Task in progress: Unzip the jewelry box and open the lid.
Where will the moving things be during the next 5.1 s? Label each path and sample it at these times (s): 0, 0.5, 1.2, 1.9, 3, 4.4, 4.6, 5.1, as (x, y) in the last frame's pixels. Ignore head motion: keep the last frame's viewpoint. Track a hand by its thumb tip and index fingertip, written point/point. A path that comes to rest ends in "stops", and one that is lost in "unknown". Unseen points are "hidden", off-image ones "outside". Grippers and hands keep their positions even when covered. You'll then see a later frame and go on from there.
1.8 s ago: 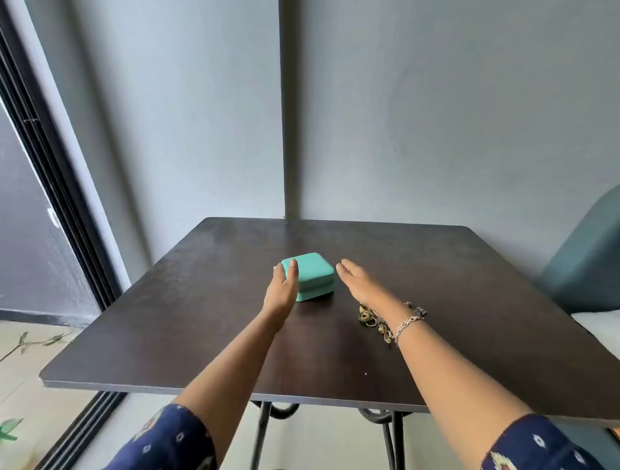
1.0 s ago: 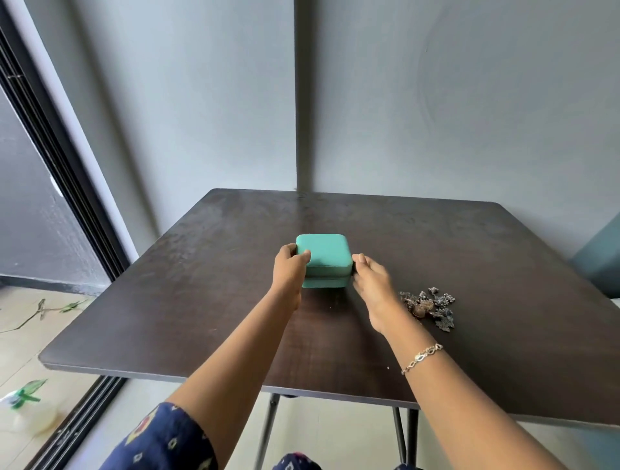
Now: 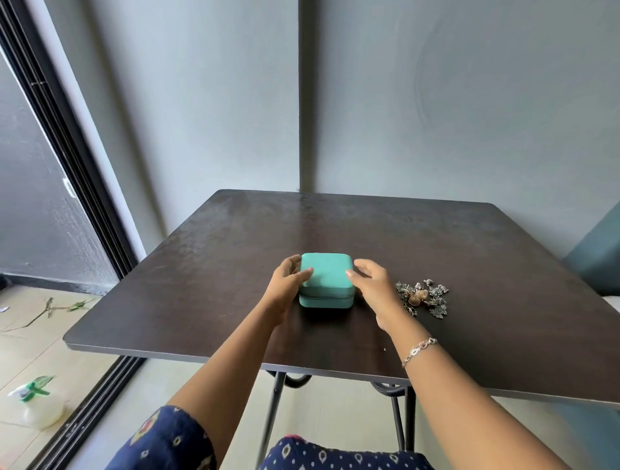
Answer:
left hand: (311, 272)/(302, 259) (306, 273)/(307, 256) (309, 260)/(311, 250) (313, 264)/(320, 264) (341, 268)/(329, 255) (376, 301)/(350, 319) (358, 291)/(344, 307) (350, 327)/(347, 328)
right hand: (346, 272)/(348, 263) (327, 275)/(340, 249) (328, 272)/(329, 257) (359, 265)/(339, 264) (368, 288)/(366, 291) (352, 270)/(332, 268) (354, 270)/(332, 267) (354, 276)/(334, 273)

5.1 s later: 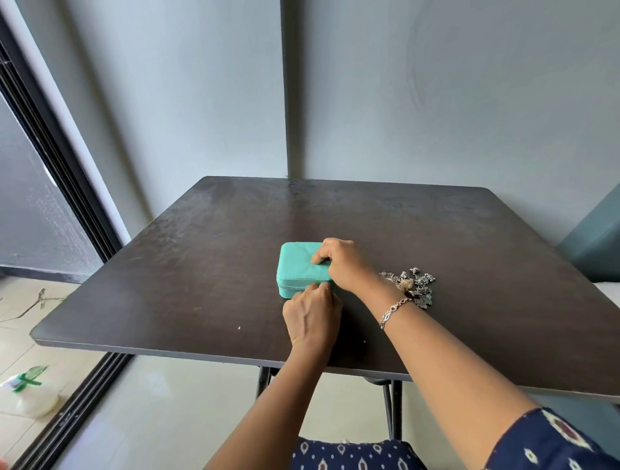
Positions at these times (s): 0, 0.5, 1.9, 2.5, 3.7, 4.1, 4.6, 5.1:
left hand: (332, 318)/(327, 318) (282, 285)/(268, 298) (268, 275)/(266, 278) (273, 249)/(274, 250) (308, 302)/(285, 241) (305, 301)/(291, 245) stops
right hand: (336, 264)/(315, 261) (338, 262)/(315, 260) (337, 258)/(316, 262) (335, 257)/(315, 264) (304, 287)/(312, 265) (312, 285)/(312, 258) (311, 240)/(312, 232) (319, 201)/(326, 208)

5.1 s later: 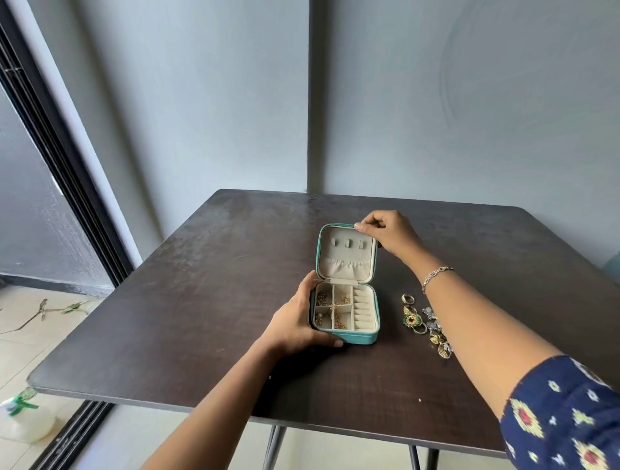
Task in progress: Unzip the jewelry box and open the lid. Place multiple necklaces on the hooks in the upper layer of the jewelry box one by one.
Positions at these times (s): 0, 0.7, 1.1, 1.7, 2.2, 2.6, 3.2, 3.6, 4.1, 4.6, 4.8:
teal jewelry box: (346, 293) (342, 293) (342, 292) (309, 297) (306, 301) stops
beaded chain necklace with pearl pendant: hidden hidden hidden hidden hidden hidden hidden (293, 312) (294, 295) (332, 239) (354, 242)
left hand: (343, 346)/(328, 272) (342, 345)/(325, 273) (341, 346)/(323, 273) (304, 355)/(292, 279) (299, 357)/(288, 278) (300, 354)/(285, 275) (299, 352)/(283, 275) (305, 361)/(291, 285) (306, 269)/(303, 262) (304, 257)/(313, 257) (306, 265)/(312, 265)
right hand: (354, 225)/(361, 232) (368, 239)/(369, 238) (368, 262)/(355, 258) (334, 272)/(322, 266) (303, 296)/(291, 297) (285, 309)/(276, 313) (280, 309)/(274, 303) (297, 294)/(295, 295) (302, 260)/(300, 254) (334, 201)/(330, 197) (358, 178)/(355, 174)

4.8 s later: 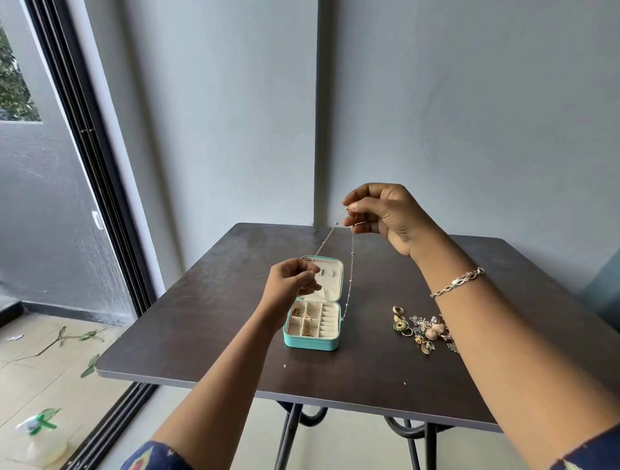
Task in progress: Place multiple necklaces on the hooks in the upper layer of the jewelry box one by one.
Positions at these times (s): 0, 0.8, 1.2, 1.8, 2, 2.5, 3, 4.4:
beaded chain necklace with pearl pendant: (349, 254) (369, 254) (375, 263) (381, 261) (384, 259) (398, 268) (388, 274) (362, 282)
left hand: (314, 275)/(318, 274) (295, 247)/(298, 245) (310, 229)/(312, 224) (363, 196)/(372, 187) (374, 202)/(386, 193) (372, 206)/(381, 200) (352, 226)/(362, 221) (348, 272)/(355, 279)
right hand: (349, 209)/(346, 206) (423, 257)/(422, 255) (411, 308)/(407, 302) (376, 324)/(363, 321) (384, 304)/(369, 300) (369, 329)/(360, 323) (369, 346)/(375, 342) (339, 374)/(346, 367)

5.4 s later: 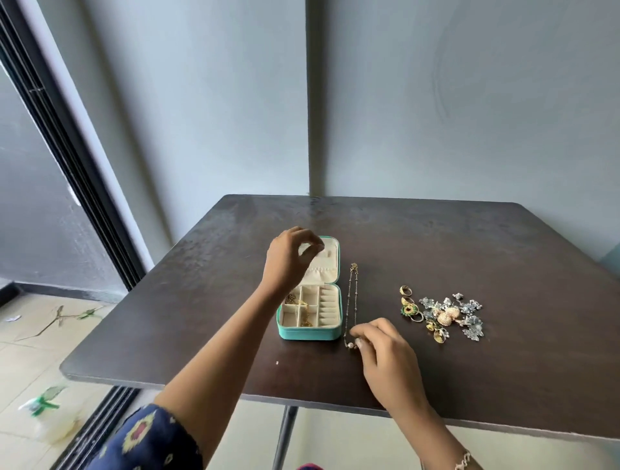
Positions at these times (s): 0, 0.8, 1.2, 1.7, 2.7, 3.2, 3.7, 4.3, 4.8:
beaded chain necklace with pearl pendant: (352, 306) (343, 317) stops
thin gold chain necklace: hidden (297, 301) (294, 301) (296, 300) (310, 286) (311, 292) (304, 283) (296, 278) (304, 281)
left hand: (321, 247)/(320, 248) (285, 302)/(288, 300) (284, 302)/(287, 296) (296, 299)/(299, 288) (284, 297)/(291, 296) (283, 296)/(283, 288) (305, 308)/(303, 304) (307, 304)/(301, 304) (296, 300)/(292, 307)
right hand: (362, 340)/(349, 336) (307, 295)/(304, 298) (301, 295)/(308, 304) (296, 279)/(295, 288) (318, 263)/(312, 266) (318, 262)/(306, 258) (307, 250)/(296, 244) (299, 249)/(288, 242) (309, 253)/(299, 245)

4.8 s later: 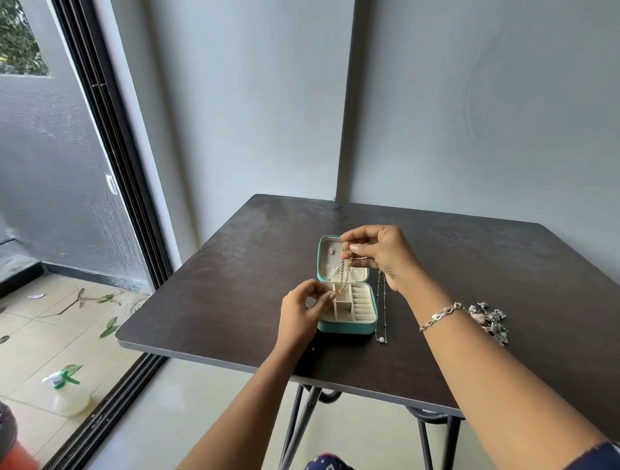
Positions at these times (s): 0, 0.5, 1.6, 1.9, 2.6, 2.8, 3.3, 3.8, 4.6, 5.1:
thin gold chain necklace: (344, 275) (337, 273) (342, 228) (353, 232) (364, 245) (375, 249) (402, 266) (425, 246) (429, 235) (434, 257)
left hand: (333, 293)/(331, 298) (332, 261)/(330, 269) (348, 167)/(347, 177) (351, 169)/(350, 179) (326, 219)/(324, 231) (328, 241)/(328, 253) (336, 270)/(337, 277) (366, 289)/(383, 281) (389, 293)/(396, 290) (405, 320)/(416, 316)
right hand: (350, 250)/(342, 241) (350, 271)/(341, 264) (344, 289)/(332, 271) (345, 271)/(341, 269) (403, 257)/(403, 259) (417, 253)/(416, 255) (454, 230)/(460, 241) (470, 190)/(471, 196) (457, 164)/(459, 172) (446, 184)/(448, 191)

